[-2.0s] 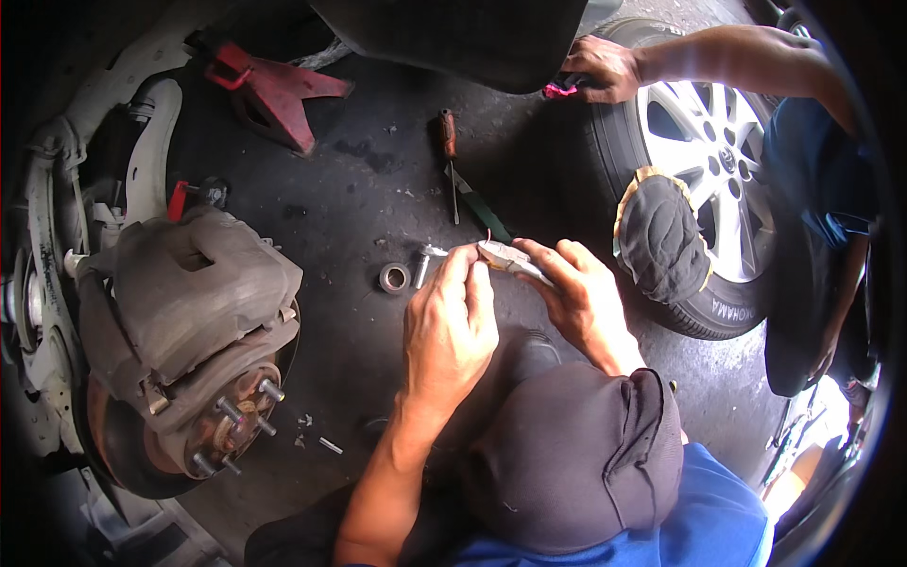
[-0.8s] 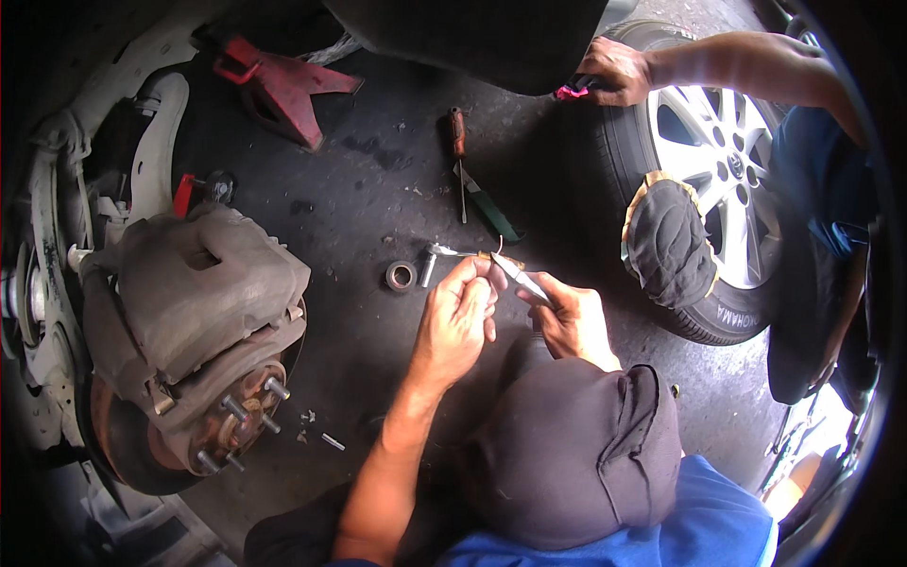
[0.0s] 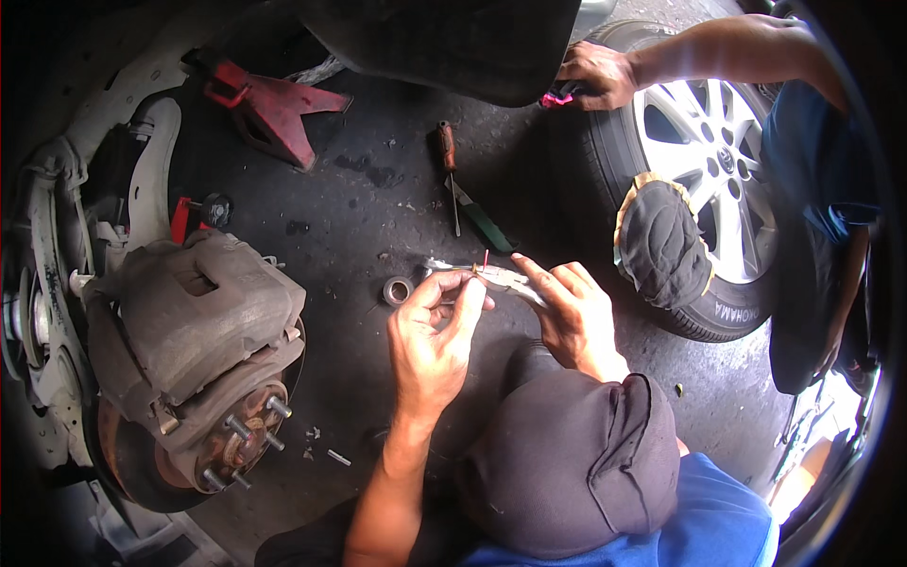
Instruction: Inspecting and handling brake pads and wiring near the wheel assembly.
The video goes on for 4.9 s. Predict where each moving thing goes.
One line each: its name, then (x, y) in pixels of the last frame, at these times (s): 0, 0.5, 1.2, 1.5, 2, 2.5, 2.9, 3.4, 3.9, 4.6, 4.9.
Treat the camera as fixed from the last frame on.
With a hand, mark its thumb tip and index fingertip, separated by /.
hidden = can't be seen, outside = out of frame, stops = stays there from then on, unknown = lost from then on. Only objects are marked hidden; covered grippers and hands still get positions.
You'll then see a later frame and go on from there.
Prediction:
metal cutting pliers: (513, 282) (515, 281) (520, 279) (511, 270) (501, 274) (492, 277) (512, 264) (516, 271) (494, 281) (489, 262) (487, 266)
short thin wire: (483, 264) (485, 264) (485, 259) (477, 242) (466, 244) (457, 247) (461, 232) (471, 234) (454, 250) (464, 260) (469, 265)
left hand: (477, 283)/(479, 275) (477, 288)/(472, 277) (469, 289)/(492, 293) (406, 275)/(442, 253) (416, 276)/(430, 227) (442, 258)/(444, 246) (458, 239)/(449, 235) (423, 253)/(432, 253) (427, 271)/(427, 273) (445, 270)/(443, 273) (436, 276)/(436, 270)
right hand: (533, 301)/(518, 252) (537, 302)/(521, 253) (515, 295)/(514, 268) (508, 286)/(508, 261) (493, 296)/(493, 279) (482, 302)/(480, 293) (498, 289)/(492, 285) (502, 287)/(492, 281) (495, 298)/(487, 276) (504, 291)/(497, 265) (501, 288)/(494, 263)

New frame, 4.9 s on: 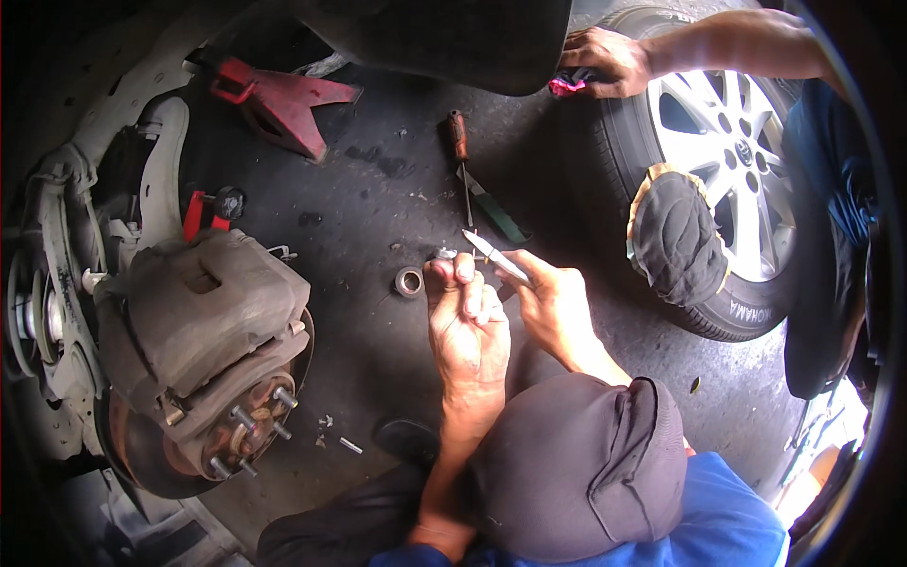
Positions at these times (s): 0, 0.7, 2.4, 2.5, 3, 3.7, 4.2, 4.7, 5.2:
metal cutting pliers: (497, 258) (486, 220) (492, 272) (492, 272) (496, 274) (500, 268) (486, 267) stops
short thin wire: (476, 258) (455, 264) (457, 252) (457, 252) (462, 251) (466, 246) (454, 249) stops
left hand: (443, 268)/(442, 263) (404, 276)/(420, 276) (447, 273)/(444, 266) (447, 273)/(444, 266) (454, 274)/(454, 268) (459, 275)/(460, 271) (450, 280)/(461, 274) (446, 277)/(452, 272) (442, 276)/(452, 275)
right hand: (512, 280)/(504, 255) (471, 255)/(467, 259) (503, 296)/(492, 245) (502, 296)/(492, 245) (504, 294)/(501, 258) (517, 280)/(511, 261) (507, 285)/(504, 262) (513, 281)/(501, 250) (518, 283)/(501, 250)

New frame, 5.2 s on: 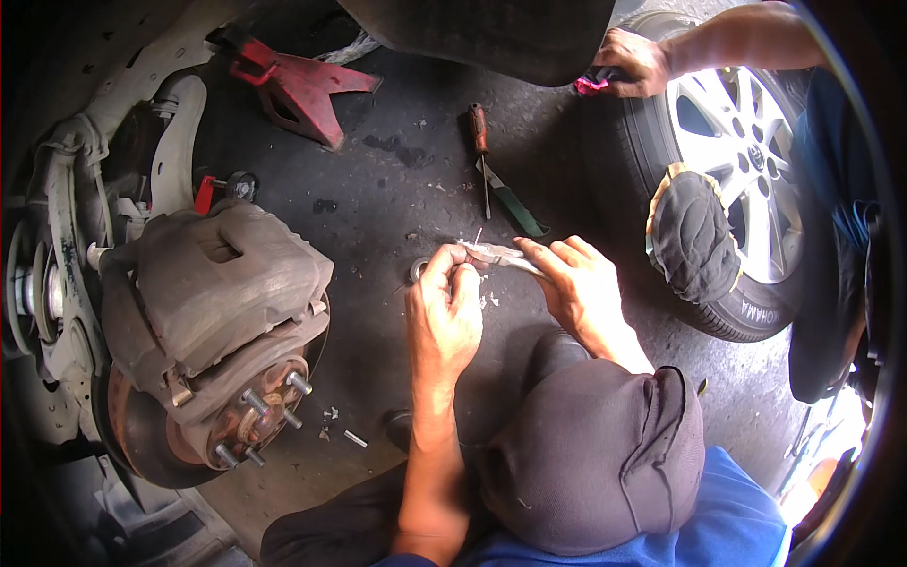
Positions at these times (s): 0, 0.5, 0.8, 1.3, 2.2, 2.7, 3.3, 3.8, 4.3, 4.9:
metal cutting pliers: (506, 257) (512, 270) (523, 247) (512, 312) stops
short thin wire: (475, 241) (483, 249) (479, 260) (473, 280) (503, 277) (494, 265) (505, 253) stops
left hand: (465, 264)/(475, 263) (477, 270)/(484, 274) (480, 292)/(488, 299) (472, 288)/(481, 279) (494, 286)/(489, 278) (483, 285)/(480, 279) (449, 272)/(450, 266) (486, 268)/(485, 258) (483, 268)/(481, 260) (496, 263)/(492, 256)
right hand: (538, 275)/(522, 241) (532, 284)/(537, 271) (545, 261)/(552, 255) (519, 324)/(522, 304) (501, 261)/(502, 268) (515, 254)/(507, 249) (523, 240)/(517, 246) (519, 240)/(512, 245) (523, 248)/(508, 247) (514, 253)/(511, 248)

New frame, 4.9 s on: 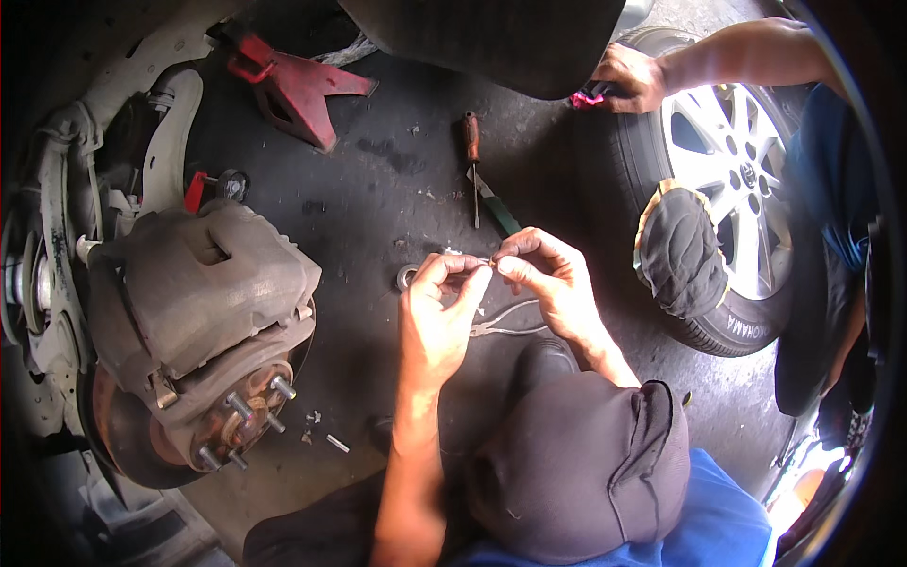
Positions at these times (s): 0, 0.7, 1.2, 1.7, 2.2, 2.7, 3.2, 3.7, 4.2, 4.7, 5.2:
short thin wire: (490, 262) (502, 265) (506, 273) (504, 282) (502, 260) (503, 263) (495, 273) (507, 259) (497, 258) (488, 246) (496, 255)
left hand: (483, 273)/(479, 266) (497, 276)/(509, 278) (491, 268)/(523, 282) (492, 269)/(516, 281) (496, 273)/(498, 267) (498, 278)/(506, 273) (484, 264)/(513, 276) (490, 272)/(499, 264) (490, 276)/(488, 270) (480, 266)/(476, 260) (488, 268)/(482, 255)
right hand: (502, 264)/(499, 259) (514, 258)/(513, 255) (521, 252)/(520, 253) (526, 249)/(522, 249) (513, 248)/(510, 248) (517, 251)/(513, 249) (518, 244)/(515, 246) (515, 243)/(511, 246) (504, 246)/(501, 249) (529, 219)/(523, 207) (500, 246)/(505, 249)

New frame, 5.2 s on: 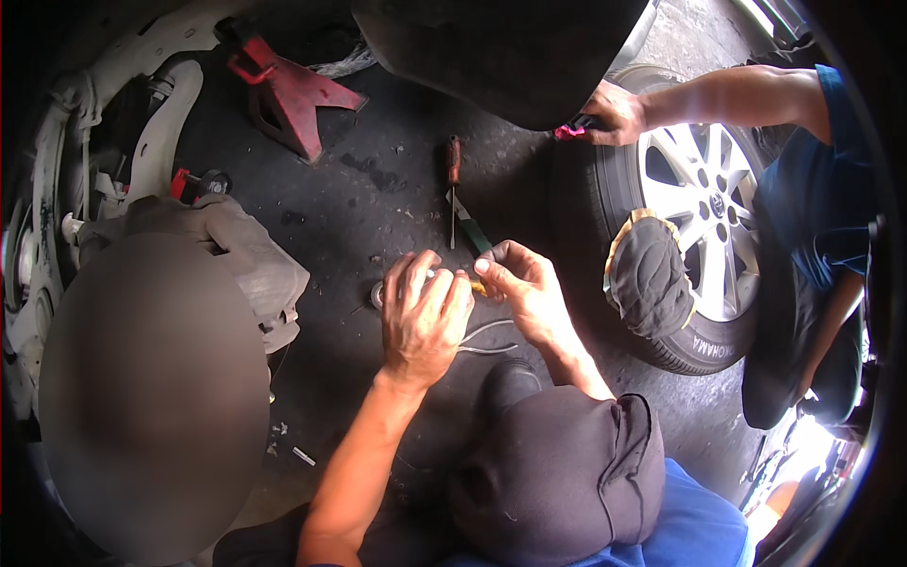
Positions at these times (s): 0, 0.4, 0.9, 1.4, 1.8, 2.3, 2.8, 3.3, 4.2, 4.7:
short thin wire: (473, 274) (479, 263) (471, 261) (457, 257) (444, 247) (462, 264) (465, 257) (468, 271) (464, 279) (463, 275)
left hand: (465, 286)/(461, 273) (468, 271)/(476, 271) (459, 272)/(462, 259) (435, 250)/(443, 249) (442, 251)/(443, 244) (452, 269)/(456, 263) (448, 263)/(433, 237) (459, 260)/(469, 271) (443, 266)/(465, 289) (452, 289)/(451, 285)
right hand: (478, 265)/(482, 269) (491, 255)/(489, 257) (481, 258)/(475, 263) (477, 270)/(478, 259) (479, 260)/(466, 277) (472, 262)/(473, 240) (484, 260)/(482, 261) (486, 273)/(485, 258) (483, 275)/(486, 261) (478, 271)/(477, 267)

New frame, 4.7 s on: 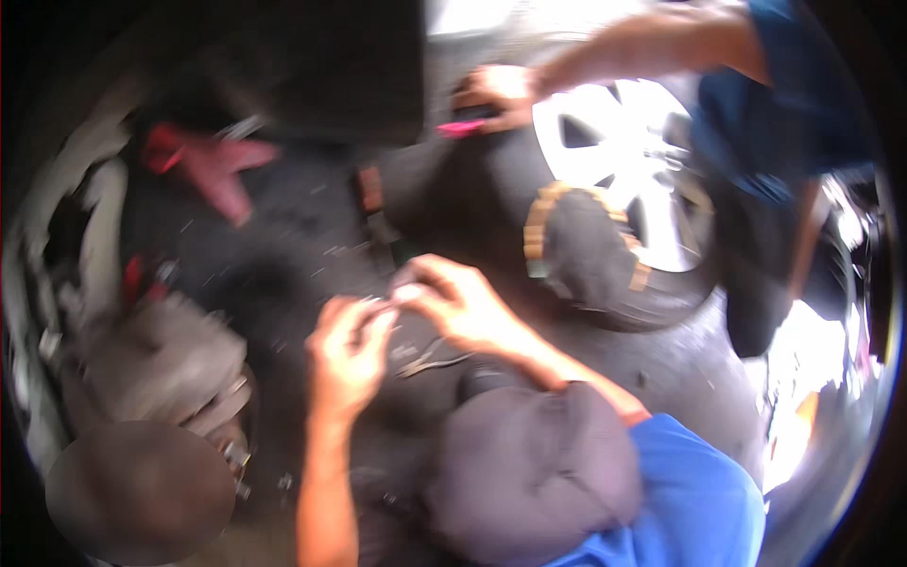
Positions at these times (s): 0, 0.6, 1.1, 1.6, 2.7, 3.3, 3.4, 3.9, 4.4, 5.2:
metal cutting pliers: (428, 363) (428, 363) (428, 363) (428, 363) (428, 363) (428, 363) (428, 363) (428, 363) (425, 362) (435, 302)
short thin wire: (393, 302) hidden hidden hidden hidden hidden hidden hidden (362, 291) (387, 292)
left hand: (386, 318)/(384, 314) (377, 332)/(374, 324) (373, 312)/(370, 307) (401, 328)/(396, 323) (405, 320)/(410, 321) (405, 305)/(400, 294) (408, 307)/(404, 304) (411, 313)/(407, 307) (369, 305)/(370, 300) (381, 310)/(385, 302)
right hand: (405, 294)/(406, 290) (393, 325)/(410, 307) (400, 308)/(401, 288) (425, 328)/(430, 311) (425, 334)/(428, 307) (428, 299)/(435, 297) (430, 302)/(436, 295) (457, 277)/(456, 272) (445, 362)/(430, 346) (430, 315)/(414, 287)

